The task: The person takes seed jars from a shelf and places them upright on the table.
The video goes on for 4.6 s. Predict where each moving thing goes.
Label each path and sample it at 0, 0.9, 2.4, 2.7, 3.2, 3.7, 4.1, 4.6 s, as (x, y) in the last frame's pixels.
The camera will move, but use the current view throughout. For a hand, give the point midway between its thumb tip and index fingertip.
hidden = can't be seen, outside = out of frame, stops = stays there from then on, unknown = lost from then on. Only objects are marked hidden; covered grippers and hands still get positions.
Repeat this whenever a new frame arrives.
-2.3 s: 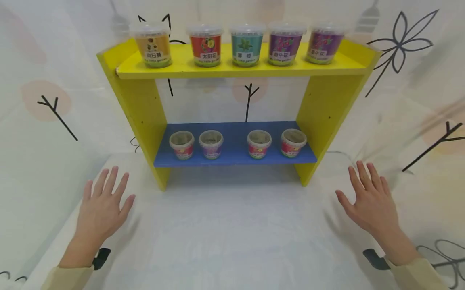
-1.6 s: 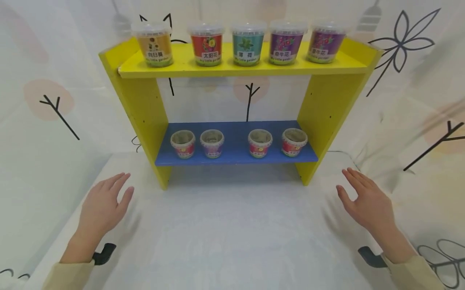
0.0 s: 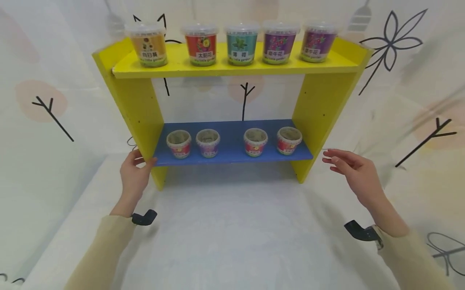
purple-label seed jar: (318, 43) (318, 43) (318, 43) (318, 43) (320, 44) (322, 44) (328, 46) (334, 49)
right hand: (337, 155) (349, 114) (355, 27) (341, 29) (334, 31) (336, 32) (343, 34) (349, 38)

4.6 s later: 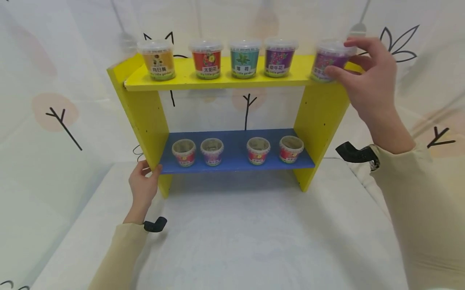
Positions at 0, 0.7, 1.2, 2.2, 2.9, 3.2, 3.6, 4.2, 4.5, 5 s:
purple-label seed jar: (331, 62) (340, 66) (333, 87) (288, 157) (256, 177) (244, 183) (228, 186) (209, 192) (203, 194) (195, 197)
right hand: (344, 53) (353, 63) (346, 85) (299, 158) (266, 176) (253, 182) (235, 186) (217, 192) (211, 193) (202, 196)

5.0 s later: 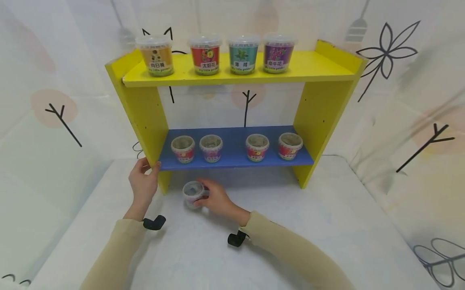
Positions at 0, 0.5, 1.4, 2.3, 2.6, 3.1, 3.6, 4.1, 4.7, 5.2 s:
right hand: (201, 192) (194, 196) (191, 195) (205, 190) (218, 176) (250, 139) (274, 107) (301, 65) (301, 39) (292, 45)

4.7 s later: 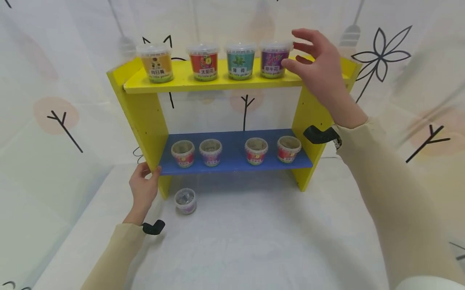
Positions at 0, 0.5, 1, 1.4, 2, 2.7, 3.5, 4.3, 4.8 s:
purple-label seed jar: (275, 60) (276, 59) (279, 59) (283, 59) (294, 65) (284, 89) (259, 139) (246, 165) (234, 182)
right hand: (296, 45) (287, 51) (290, 50) (296, 49) (307, 58) (298, 86) (273, 140) (257, 167) (246, 187)

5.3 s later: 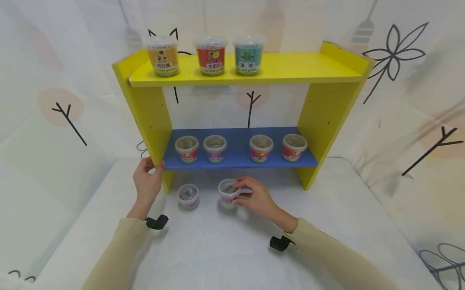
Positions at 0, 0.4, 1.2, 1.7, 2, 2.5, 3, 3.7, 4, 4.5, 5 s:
purple-label seed jar: (230, 193) (225, 194) (217, 196) stops
right hand: (240, 196) (235, 197) (226, 199) (226, 196) (227, 193) (237, 180) (248, 161) (271, 101) (279, 73) (272, 47) (262, 48)

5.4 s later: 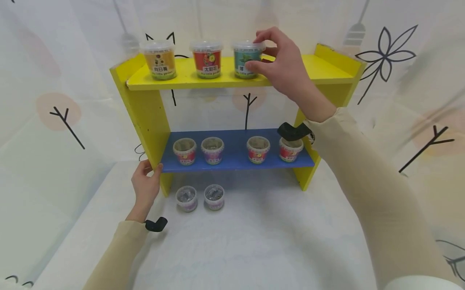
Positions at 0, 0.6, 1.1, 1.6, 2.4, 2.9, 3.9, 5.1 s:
teal-label seed jar: (248, 60) (252, 60) (260, 59) (264, 69) (273, 96) (273, 117) (262, 160) (246, 193)
right hand: (257, 52) (263, 54) (272, 52) (278, 63) (288, 94) (286, 114) (273, 163) (253, 190)

